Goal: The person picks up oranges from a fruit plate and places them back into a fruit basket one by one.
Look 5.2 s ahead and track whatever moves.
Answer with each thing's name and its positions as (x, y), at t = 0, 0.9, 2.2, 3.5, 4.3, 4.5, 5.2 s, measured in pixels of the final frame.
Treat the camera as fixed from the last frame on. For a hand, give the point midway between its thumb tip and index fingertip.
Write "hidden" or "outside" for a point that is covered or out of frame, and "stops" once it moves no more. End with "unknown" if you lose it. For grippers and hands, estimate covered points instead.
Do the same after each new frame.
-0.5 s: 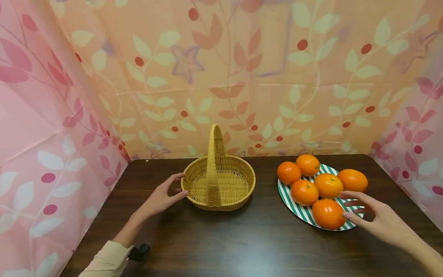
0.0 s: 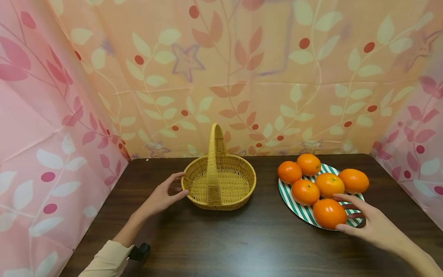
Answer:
orange: (330, 214) (337, 210) (323, 179) (281, 167) (257, 167) (250, 170) (239, 181)
right hand: (336, 212) (340, 210) (329, 178) (284, 165) (258, 164) (251, 168) (238, 180)

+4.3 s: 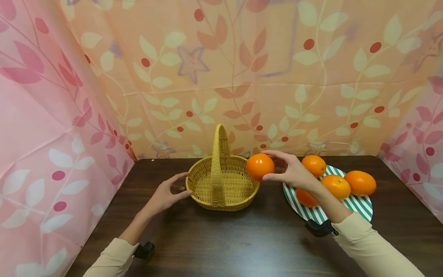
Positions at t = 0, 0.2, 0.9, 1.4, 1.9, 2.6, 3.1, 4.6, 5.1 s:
orange: (260, 167) (253, 170) (242, 181) (243, 187) (210, 177) stops
right hand: (262, 165) (255, 169) (242, 181) (244, 183) (268, 176) (310, 169) (347, 168) (368, 174) (363, 179)

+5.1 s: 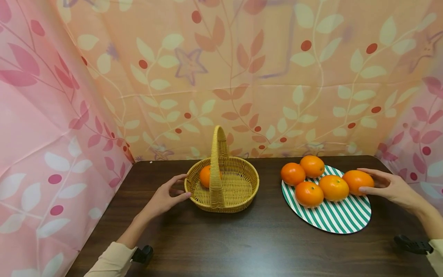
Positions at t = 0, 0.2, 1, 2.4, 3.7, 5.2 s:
orange: (358, 183) (359, 183) (367, 172) (335, 159) (260, 165) (240, 186)
right hand: (361, 179) (363, 179) (373, 169) (341, 156) (263, 161) (244, 181)

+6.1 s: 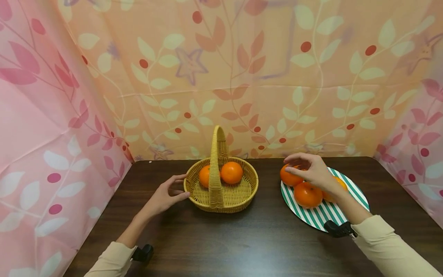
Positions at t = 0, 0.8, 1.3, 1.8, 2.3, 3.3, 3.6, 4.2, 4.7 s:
yellowish orange: (334, 189) (334, 189) (334, 189) (333, 189) (335, 188) (326, 164) (315, 160) (284, 157) (256, 159)
right hand: (287, 166) (330, 168) (339, 178) (338, 185) (340, 186) (332, 162) (320, 158) (289, 156) (259, 156)

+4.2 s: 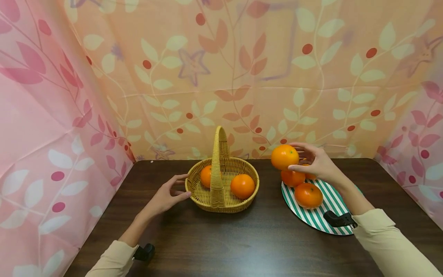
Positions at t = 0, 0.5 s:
yellowish orange: (284, 158) (257, 159)
right hand: (289, 156) (260, 157)

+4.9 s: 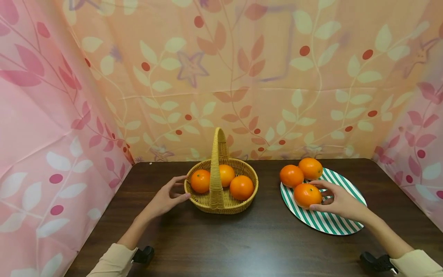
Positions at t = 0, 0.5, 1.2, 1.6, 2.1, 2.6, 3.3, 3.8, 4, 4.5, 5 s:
orange: (307, 196) (317, 182) (296, 171) (284, 167) (267, 169) (246, 176) (239, 184) (217, 194) stops
right hand: (310, 196) (321, 183) (301, 172) (288, 168) (271, 169) (249, 176) (242, 184) (257, 182) (268, 179) (295, 174) (314, 172)

